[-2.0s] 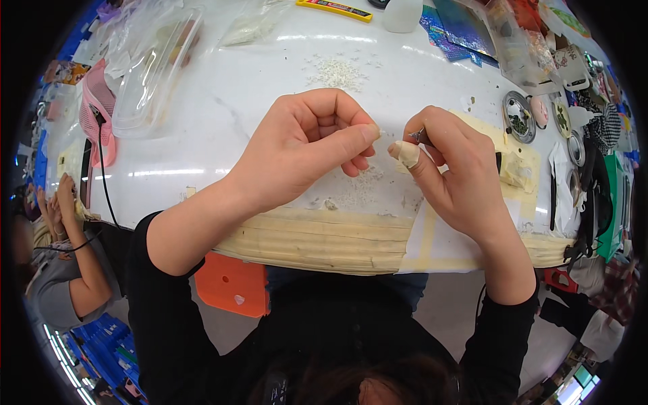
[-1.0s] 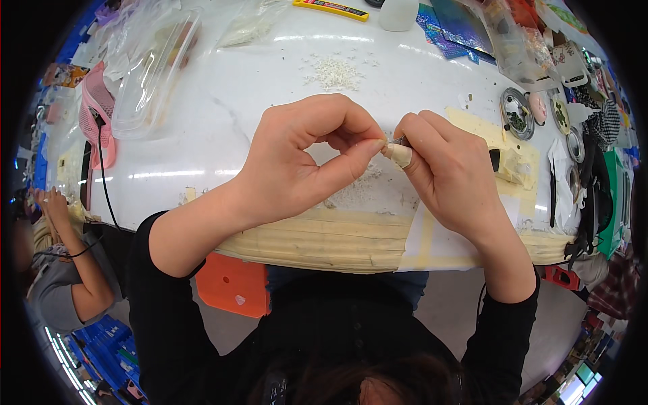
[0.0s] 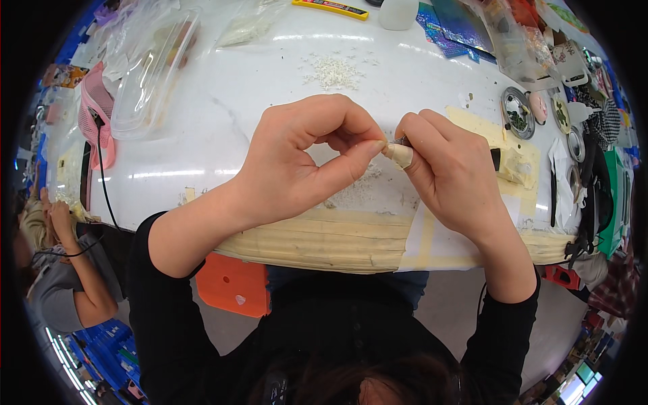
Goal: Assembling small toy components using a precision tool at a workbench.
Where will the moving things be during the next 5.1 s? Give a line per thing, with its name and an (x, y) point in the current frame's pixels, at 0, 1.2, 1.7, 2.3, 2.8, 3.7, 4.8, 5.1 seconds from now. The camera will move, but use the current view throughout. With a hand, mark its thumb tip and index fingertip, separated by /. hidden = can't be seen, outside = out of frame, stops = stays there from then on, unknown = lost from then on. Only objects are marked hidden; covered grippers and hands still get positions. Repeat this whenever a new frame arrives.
metal craft knife: (402, 142) (435, 147) (432, 151) (445, 147) (444, 147) (414, 135) (403, 147) (402, 148)
tiny white toy part: (387, 143) (387, 156) (387, 163) (376, 115) (383, 131) (391, 137) (390, 144) (390, 145)
left hand: (364, 150)/(372, 144) (373, 161)/(367, 160) (374, 165)/(368, 165) (363, 112)/(367, 122) (372, 134)/(383, 139) (364, 147)/(378, 140) (354, 146)/(382, 137) (352, 147)/(382, 139)
right hand: (397, 150)/(407, 142) (398, 154)/(404, 154) (406, 164)/(400, 162) (415, 142)/(400, 118) (411, 147)/(391, 125) (389, 151)/(411, 134) (394, 150)/(412, 147) (397, 151)/(411, 147)

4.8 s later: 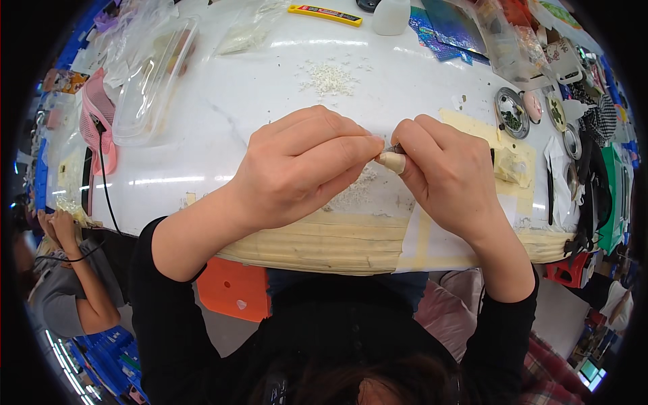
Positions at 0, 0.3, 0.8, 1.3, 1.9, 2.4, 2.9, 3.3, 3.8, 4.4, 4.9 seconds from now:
metal craft knife: (397, 150) (397, 152) (399, 152) (408, 132) (408, 135) (423, 138) (415, 152) (414, 153) (404, 138) (397, 143) (396, 148)
tiny white toy part: (384, 148) (384, 149) (375, 136) hidden hidden hidden hidden hidden hidden hidden hidden
tiny white toy part: hidden hidden hidden hidden hidden (372, 133) (378, 150) (381, 147) (380, 139) (384, 144) (384, 146)
left hand: (349, 150)/(376, 141) (347, 152)/(376, 143) (352, 141)/(362, 133) (328, 117)/(323, 114) (342, 153)/(340, 145) (359, 138)/(363, 97) (363, 154)/(364, 105) (369, 153)/(372, 142) (358, 151)/(367, 142) (357, 153)/(373, 141) (357, 148)/(374, 140)
right hand: (388, 154)/(406, 150) (391, 154)/(405, 150) (383, 163)/(407, 150) (383, 146)/(417, 138) (388, 145)/(416, 140) (393, 150)/(395, 136) (393, 162)/(392, 146) (396, 160)/(396, 142) (382, 155)/(401, 138) (403, 153)/(399, 141) (392, 153)/(401, 146)

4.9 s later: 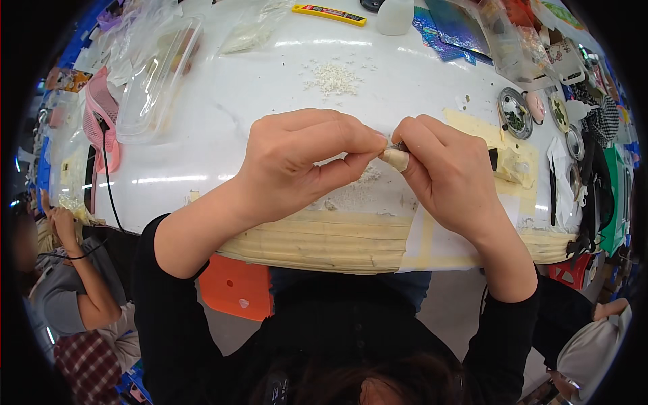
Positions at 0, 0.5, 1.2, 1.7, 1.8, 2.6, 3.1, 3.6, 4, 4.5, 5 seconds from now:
metal craft knife: (400, 147) (401, 146) (440, 147) (444, 158) (445, 159) (418, 160) (418, 156) (403, 142) stops
tiny white toy part: (388, 145) (377, 136) (381, 144) (384, 147) (386, 148) (381, 144) (382, 141) (385, 142) stops
left hand: (361, 147)/(378, 139) (365, 143)/(367, 141) (372, 146)/(372, 151) (370, 144)/(383, 149) (370, 146)/(384, 152) (365, 146)/(366, 140) (364, 147)/(372, 139) stops
right hand: (395, 152)/(405, 145) (395, 152)/(408, 148) (407, 151)/(394, 133) (407, 159)/(391, 142) (405, 160)/(391, 143) (398, 153)/(391, 143) (398, 152)/(393, 143) (385, 149)/(408, 143) (388, 150)/(409, 145) (396, 151)/(407, 144) (393, 153)/(407, 147)

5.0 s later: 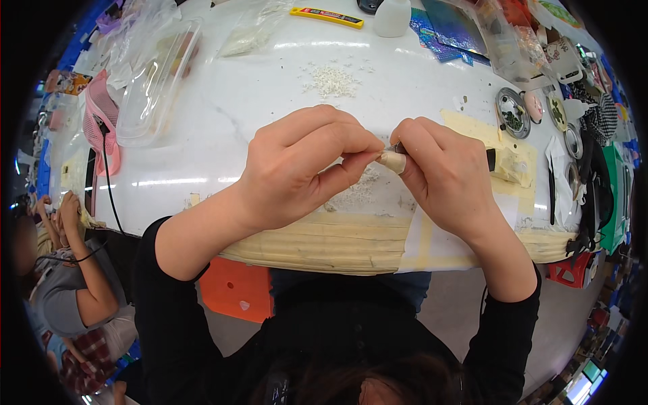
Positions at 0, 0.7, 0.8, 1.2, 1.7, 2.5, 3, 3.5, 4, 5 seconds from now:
metal craft knife: (399, 148) (402, 148) (401, 148) (398, 149) (405, 143) (409, 134) (408, 134) (413, 129) (438, 142) (427, 164)
tiny white toy part: (385, 148) (384, 148) (384, 148) (385, 149) (346, 93) hidden hidden hidden hidden hidden
tiny white toy part: hidden hidden hidden hidden hidden hidden hidden (376, 149) (384, 128) (389, 141)
right hand: (391, 154)/(405, 148) (391, 152)/(410, 148) (391, 153)/(410, 147) (389, 154)/(406, 148) (390, 147)/(410, 144) (395, 142)/(413, 139) (392, 142)/(411, 138) (394, 135)/(413, 131) (401, 150)/(407, 137) (408, 149)/(399, 140)

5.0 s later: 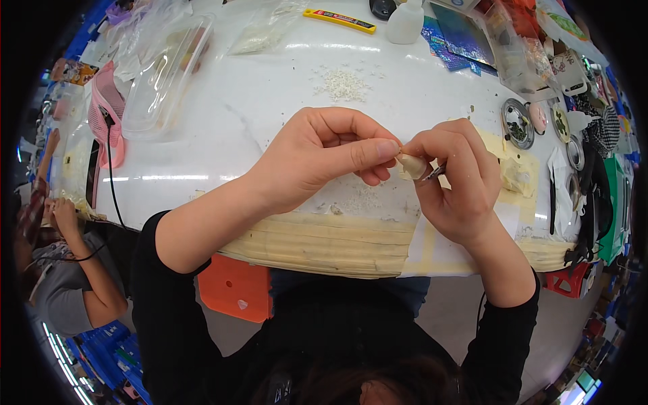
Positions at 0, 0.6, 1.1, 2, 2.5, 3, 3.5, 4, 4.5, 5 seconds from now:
metal craft knife: (435, 172) (438, 166) (413, 152) (410, 157) (408, 158) (408, 155) (407, 157) (405, 161) (444, 166) (432, 181)
tiny white toy part: (400, 148) (397, 147) (399, 151) (398, 154) (395, 152) (396, 153) (397, 154) (396, 155) (388, 131) (392, 137)
left hand: (386, 145)/(392, 151) (378, 156)/(386, 149) (374, 152)/(389, 147) (369, 154)/(386, 151) (367, 152)/(384, 150) (366, 154)/(381, 150) (367, 155)/(382, 152) (367, 154)/(382, 150) (376, 135)/(381, 137) (383, 140)/(393, 148)
right hand: (417, 156)/(411, 147) (405, 166)/(409, 146) (391, 160)/(417, 152) (397, 161)/(414, 157) (397, 161)/(416, 157) (394, 161)/(416, 156) (399, 162)/(414, 157) (396, 165)/(413, 160) (415, 155)/(411, 136) (422, 161)/(399, 132)

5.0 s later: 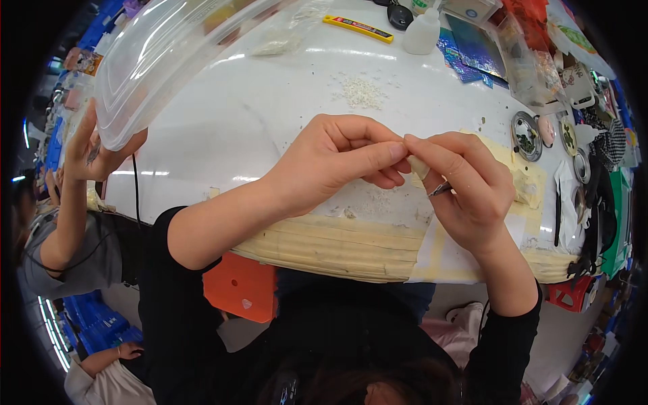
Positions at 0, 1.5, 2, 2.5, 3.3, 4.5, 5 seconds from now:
metal craft knife: (442, 188) (466, 222) (466, 222) (466, 222) (466, 222) (466, 222) (445, 207)
clear plastic container with green fruit: (182, 56) (257, 58) hidden hidden (614, 104) hidden hidden
tiny white toy part: (406, 144) (383, 120) (382, 119) (310, 112) (224, 212) (283, 187) (393, 148)
left hand: (398, 146)/(407, 155) (377, 119)/(376, 121) (374, 120)/(372, 124) (298, 119)/(300, 119) (227, 219)/(225, 214) (279, 195)/(276, 192) (381, 158)/(386, 150)
right hand: (433, 169)/(413, 140) outside unknown

